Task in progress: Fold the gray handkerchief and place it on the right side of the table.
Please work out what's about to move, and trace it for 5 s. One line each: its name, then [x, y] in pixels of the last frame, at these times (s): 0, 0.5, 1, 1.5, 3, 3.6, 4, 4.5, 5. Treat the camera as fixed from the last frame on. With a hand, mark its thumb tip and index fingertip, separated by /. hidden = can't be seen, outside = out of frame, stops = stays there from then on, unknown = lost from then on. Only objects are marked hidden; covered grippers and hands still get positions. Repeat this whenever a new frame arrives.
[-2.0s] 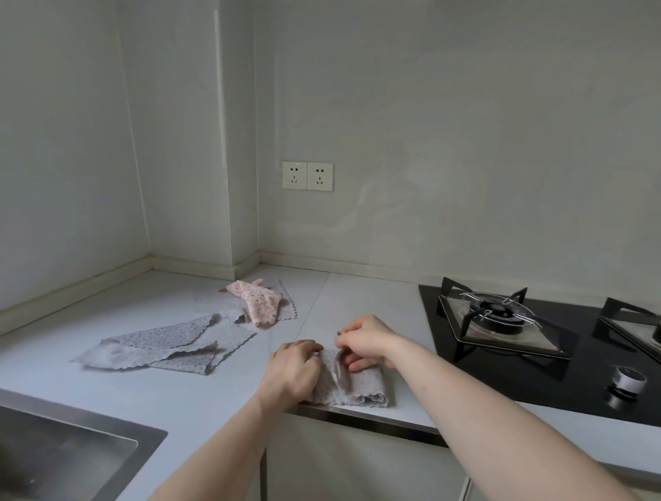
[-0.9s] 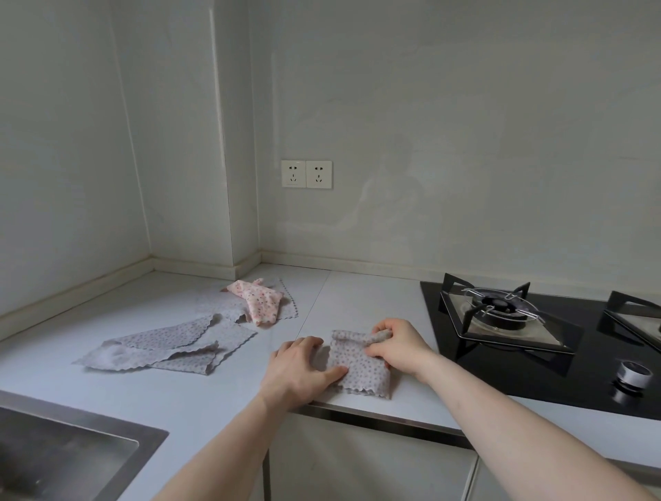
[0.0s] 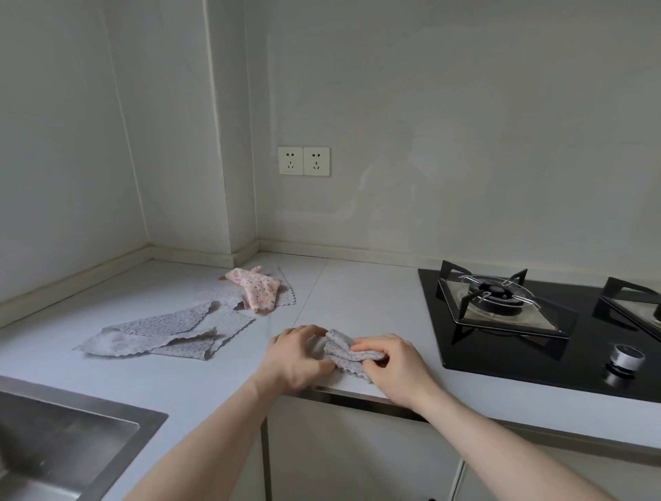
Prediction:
gray speckled handkerchief: [347, 355] [355, 355] [366, 353] [366, 337] outside hidden outside outside outside
left hand: [335, 357]/[326, 331] [338, 358]/[328, 339] [344, 333]/[328, 343] [338, 340]/[336, 327] outside outside outside outside outside
right hand: [368, 360]/[350, 350] [364, 363]/[352, 360] [360, 358]/[362, 342] [360, 355]/[366, 350] outside outside outside outside outside

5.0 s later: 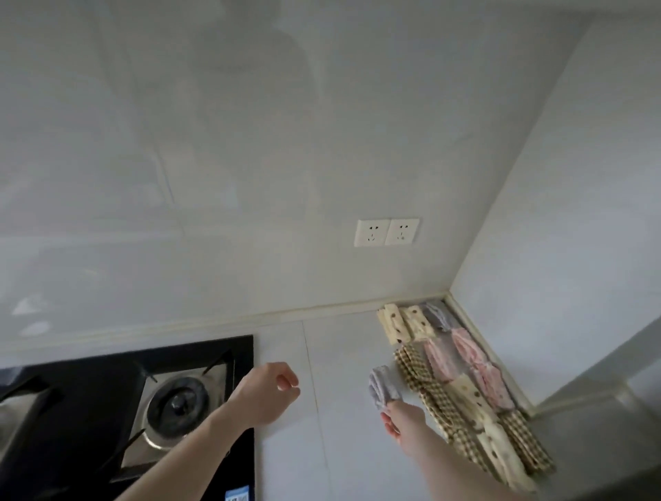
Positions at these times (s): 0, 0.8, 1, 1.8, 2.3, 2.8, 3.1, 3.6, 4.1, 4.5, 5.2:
gray speckled handkerchief: [384, 388] [379, 319] [378, 320] [337, 389] hidden hidden hidden hidden hidden hidden hidden
left hand: [296, 390]/[297, 388] [282, 383]/[283, 379] [276, 395]/[278, 393] outside unknown
right hand: [383, 415]/[381, 415] [384, 347]/[380, 341] [380, 347]/[377, 350] outside outside unknown

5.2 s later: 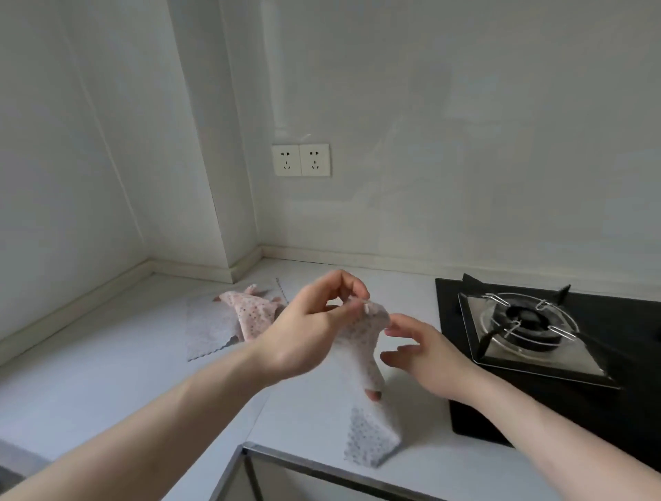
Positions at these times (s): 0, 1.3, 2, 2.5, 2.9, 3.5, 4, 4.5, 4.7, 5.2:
gray speckled handkerchief: [365, 382] [388, 366] [396, 445] [392, 409] [390, 407] [391, 410] [360, 412] [354, 413] [357, 409] [357, 404]
left hand: [362, 301]/[364, 303] [288, 271]/[288, 285] [296, 440]/[296, 442] [301, 399]/[301, 403] [317, 392]/[313, 379] [319, 393]/[316, 383] [298, 395]/[317, 392] [298, 386]/[312, 381] [310, 399]/[318, 388] [321, 400]/[321, 387]
right hand: [380, 353]/[368, 328] [464, 341]/[476, 356] [486, 469]/[476, 464] [461, 388]/[453, 382] [434, 399]/[445, 374] [429, 398]/[440, 397] [355, 386]/[355, 384] [339, 394]/[340, 388] [360, 392]/[376, 369] [359, 405]/[356, 396]

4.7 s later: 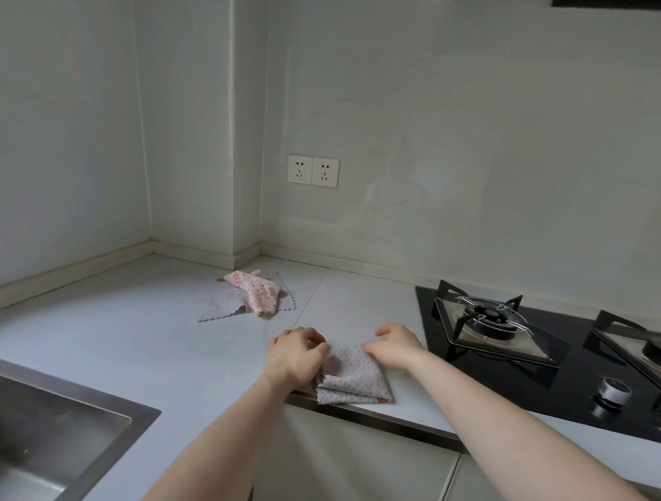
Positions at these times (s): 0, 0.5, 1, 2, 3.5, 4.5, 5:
gray speckled handkerchief: [351, 376] [353, 370] [346, 356] [356, 358] [524, 150] outside outside
left hand: [323, 346]/[326, 345] [331, 348]/[328, 344] [318, 341]/[317, 340] [333, 349]/[325, 360] [469, 224]/[445, 250] outside outside
right hand: [363, 347]/[374, 334] [362, 357]/[359, 351] [362, 351]/[362, 341] [378, 357]/[377, 366] [525, 263]/[520, 256] outside outside

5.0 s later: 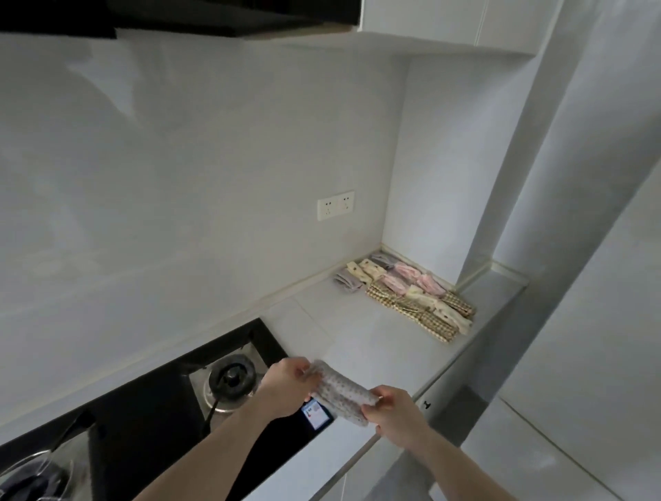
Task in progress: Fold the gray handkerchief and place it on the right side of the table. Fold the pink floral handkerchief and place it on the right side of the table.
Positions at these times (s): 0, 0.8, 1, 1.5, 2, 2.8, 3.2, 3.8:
gray speckled handkerchief: [340, 393] [389, 306] [382, 288] [373, 286] [375, 286] hidden hidden hidden
left hand: [318, 374]/[304, 388] [333, 311]/[336, 309] [335, 304]/[336, 303] [325, 323]/[326, 322] [275, 393]/[277, 388] outside unknown
right hand: [365, 408]/[365, 408] [397, 326]/[396, 327] [386, 310]/[387, 310] [379, 311]/[381, 313] [320, 341]/[317, 328] outside outside outside

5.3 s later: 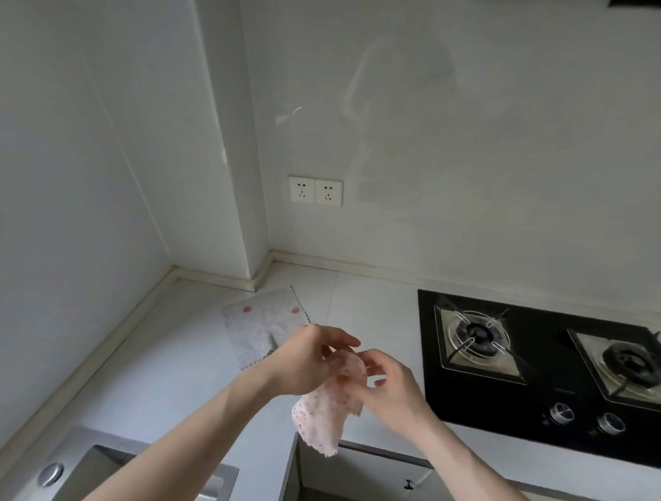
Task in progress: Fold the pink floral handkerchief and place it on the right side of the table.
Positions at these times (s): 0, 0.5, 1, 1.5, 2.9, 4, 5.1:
pink floral handkerchief: [326, 405] [369, 413] [389, 427] [367, 409] [368, 425] [352, 425] [369, 424]
left hand: [342, 353]/[358, 343] [371, 399]/[365, 397] [365, 393]/[362, 398] [343, 354]/[342, 360] [359, 447]/[376, 426] [330, 406]/[334, 395] [353, 406]/[359, 402]
right hand: [342, 376]/[349, 367] [440, 391]/[438, 402] [457, 395]/[447, 397] [421, 367]/[415, 373] [401, 412]/[416, 406] [350, 404]/[349, 406] [387, 411]/[383, 411]

